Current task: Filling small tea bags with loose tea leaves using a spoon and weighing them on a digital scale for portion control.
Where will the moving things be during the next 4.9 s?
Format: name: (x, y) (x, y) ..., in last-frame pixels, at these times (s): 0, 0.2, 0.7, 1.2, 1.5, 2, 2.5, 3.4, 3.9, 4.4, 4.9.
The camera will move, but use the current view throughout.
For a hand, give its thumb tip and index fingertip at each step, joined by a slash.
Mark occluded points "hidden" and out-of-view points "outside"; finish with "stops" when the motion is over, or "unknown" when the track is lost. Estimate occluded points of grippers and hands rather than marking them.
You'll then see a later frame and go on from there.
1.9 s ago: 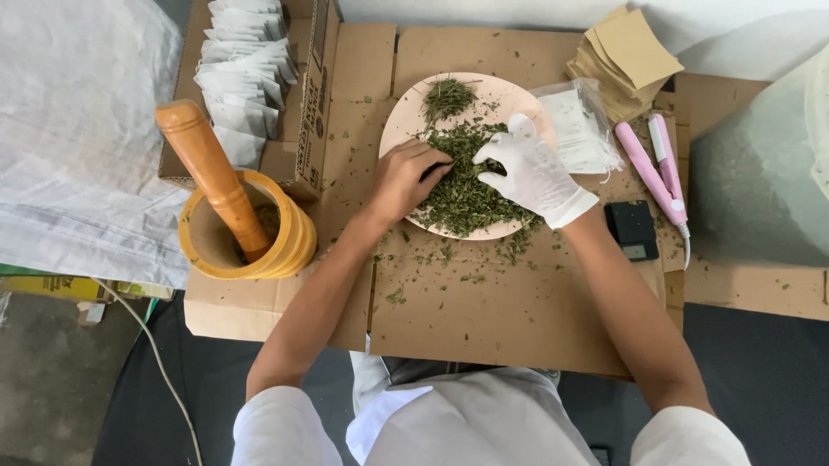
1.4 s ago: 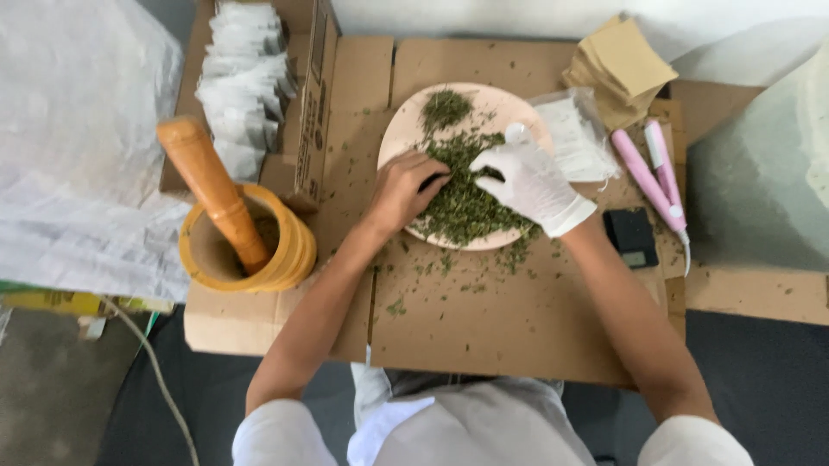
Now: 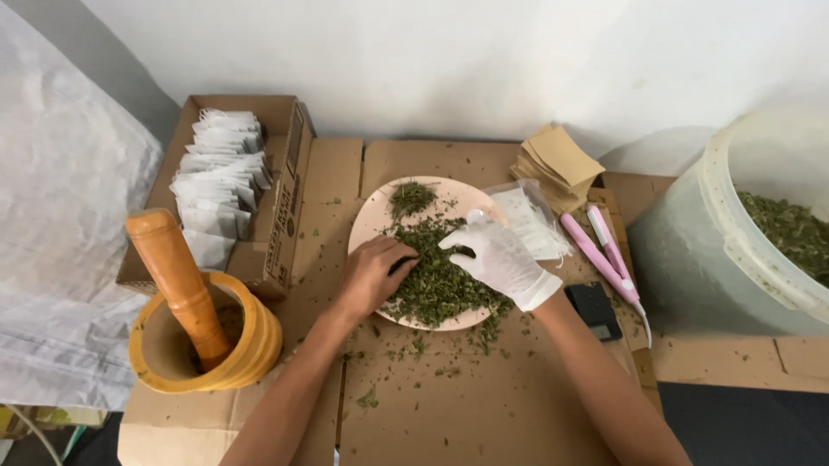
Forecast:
right hand: (447, 258)/(443, 247) (453, 253)/(453, 245) (458, 247)/(453, 245) (435, 254)/(429, 246) (430, 261)/(425, 254) (430, 262)/(427, 253) (428, 261)/(427, 252) (439, 261)/(442, 248) (448, 252)/(452, 250) (442, 254)/(444, 242) (461, 240)/(448, 237)

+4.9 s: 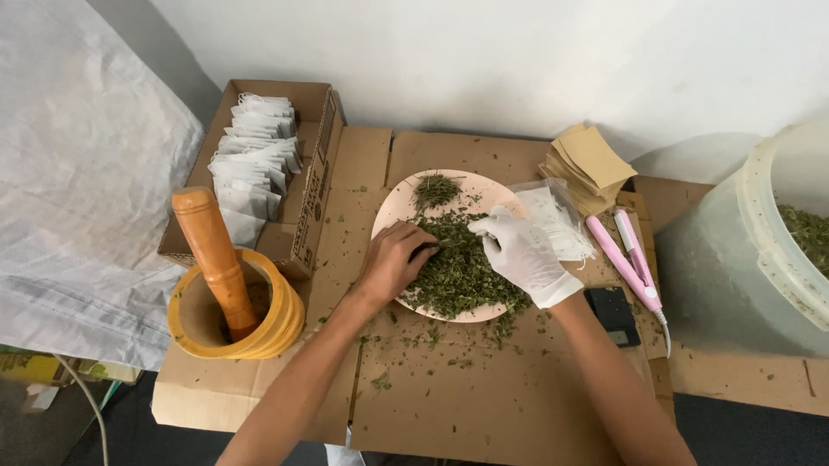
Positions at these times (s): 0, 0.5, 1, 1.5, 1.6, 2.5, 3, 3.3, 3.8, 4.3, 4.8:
thin tea stem: hidden hidden hidden hidden hidden (445, 244) (430, 218) (431, 182) hidden hidden hidden
left hand: (431, 248)/(435, 242) (428, 245)/(435, 238) (433, 248)/(437, 234) (441, 252)/(442, 243) (441, 252)/(442, 243) (439, 248)/(440, 245) (426, 217)/(428, 217) (427, 181)/(424, 183) (446, 260)/(444, 236) (441, 256)/(442, 251) (441, 258)/(443, 250)
right hand: (483, 236)/(470, 231) (476, 231)/(464, 225) (460, 243)/(460, 240) (459, 238)/(454, 230) (466, 237)/(458, 224) (452, 245)/(449, 243) (453, 241)/(445, 231) (464, 240)/(461, 228) (454, 258)/(449, 243) (477, 248)/(469, 238) (477, 260)/(471, 248)

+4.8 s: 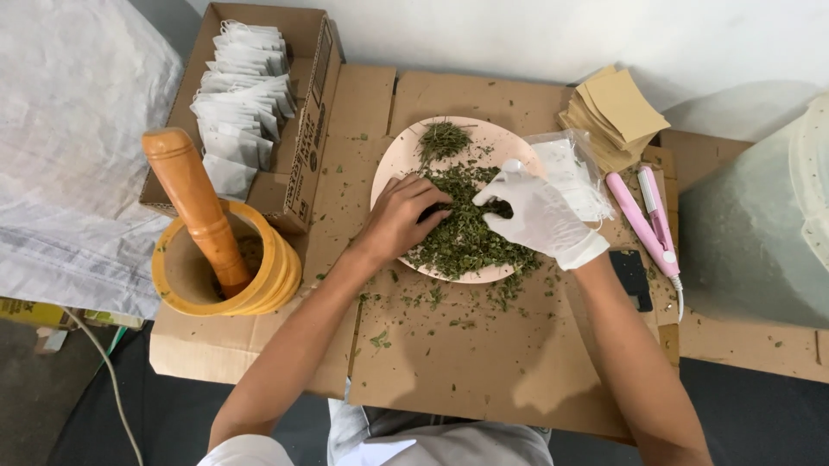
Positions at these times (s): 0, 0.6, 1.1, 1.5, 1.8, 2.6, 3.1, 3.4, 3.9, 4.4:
thin tea stem: hidden hidden (463, 208) (462, 198) (463, 167) (427, 134) hidden hidden hidden hidden
left hand: (447, 214)/(448, 205) (455, 218)/(454, 203) (452, 213)/(453, 210) (446, 203)/(446, 202) (439, 194)/(438, 176) (431, 202)/(435, 195) (407, 188)/(428, 157) (424, 187)/(433, 165) (433, 204)/(443, 200) (449, 220)/(453, 200)
right hand: (486, 217)/(479, 203) (489, 198)/(478, 195) (471, 202)/(464, 197) (470, 193)/(456, 179) (466, 169)/(462, 174) (436, 144)/(435, 138) (442, 183)/(436, 177) (444, 218)/(442, 202) (474, 196)/(457, 182) (473, 231)/(468, 204)

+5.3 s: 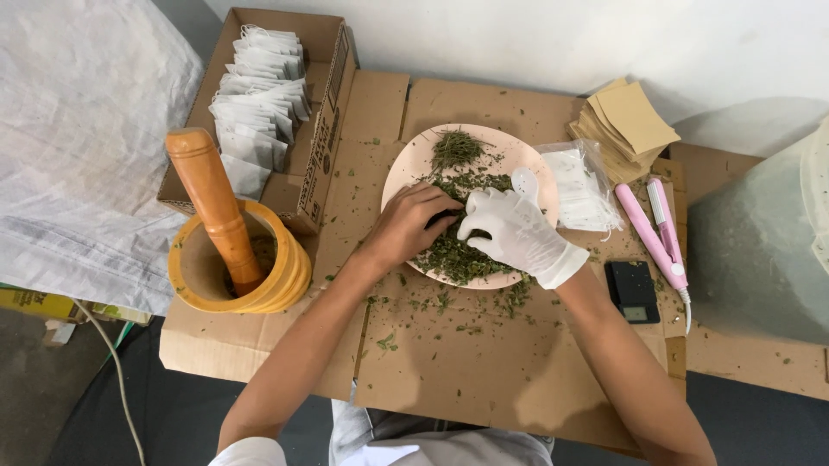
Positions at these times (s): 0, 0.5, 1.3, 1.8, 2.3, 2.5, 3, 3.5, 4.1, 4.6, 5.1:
left hand: (454, 218)/(460, 208) (466, 231)/(459, 220) (455, 215)/(458, 215) (455, 215)/(456, 216) (455, 215)/(455, 215) (454, 215)/(454, 215) (456, 215)/(456, 214) (456, 217)/(458, 216) (461, 216)/(464, 214) (464, 214)/(469, 213) (469, 219)/(470, 214)
right hand: (467, 242)/(468, 237) (475, 224)/(478, 220) (486, 231)/(488, 221) (519, 263)/(513, 234) (502, 214)/(485, 203) (512, 208)/(494, 196) (503, 202)/(489, 190) (495, 217)/(498, 209) (478, 213)/(478, 207) (472, 214)/(478, 210) (476, 201)/(478, 197)

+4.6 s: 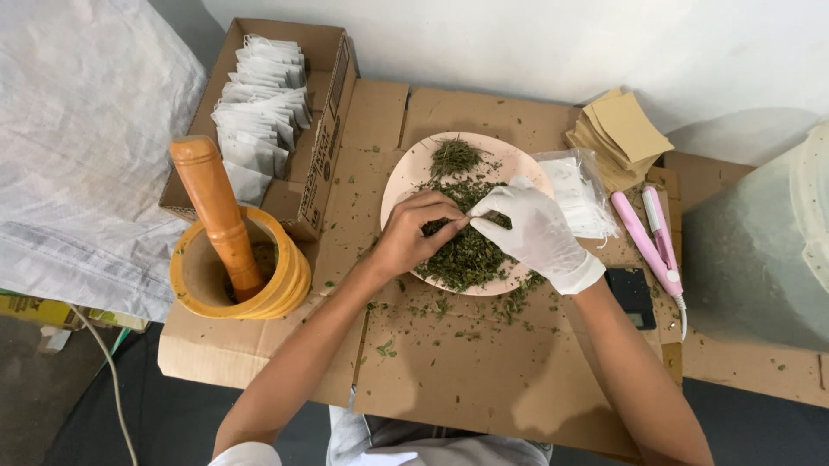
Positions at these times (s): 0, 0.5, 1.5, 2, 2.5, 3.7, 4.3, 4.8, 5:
thin tea stem: (468, 217) (473, 208) (453, 148) hidden hidden hidden hidden hidden hidden
left hand: (463, 221)/(468, 220) (467, 226)/(468, 220) (447, 205)/(453, 198) (455, 238)/(453, 219) (451, 222)/(452, 220) (456, 223)/(458, 220) (449, 219)/(448, 217) (468, 235)/(468, 218) (463, 226)/(467, 217)
right hand: (471, 220)/(476, 217) (474, 208)/(476, 204) (456, 151)/(456, 136) (481, 239)/(479, 212) (500, 213)/(487, 201) (484, 216)/(473, 213) (481, 229)/(486, 228) (478, 219)/(482, 223) (475, 225)/(479, 227)

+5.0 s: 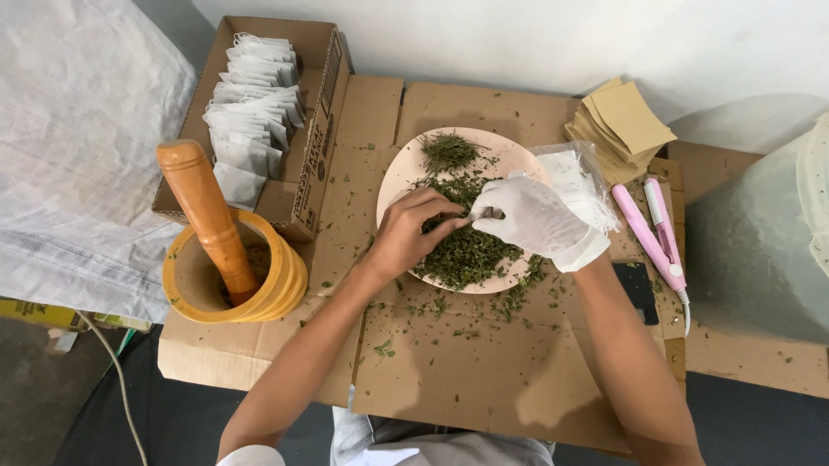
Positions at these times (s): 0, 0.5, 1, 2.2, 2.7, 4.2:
thin tea stem: (469, 219) (441, 148) hidden hidden hidden hidden
left hand: (460, 223)/(464, 215) (435, 147)/(440, 150) (425, 158)/(426, 127) (455, 229)/(457, 224) (466, 224)/(466, 218) (435, 201)/(430, 198)
right hand: (472, 222)/(477, 224) (487, 221)/(487, 211) (436, 250)/(441, 216) (493, 208)/(480, 204) (474, 215)/(470, 210) (458, 149)/(460, 150)

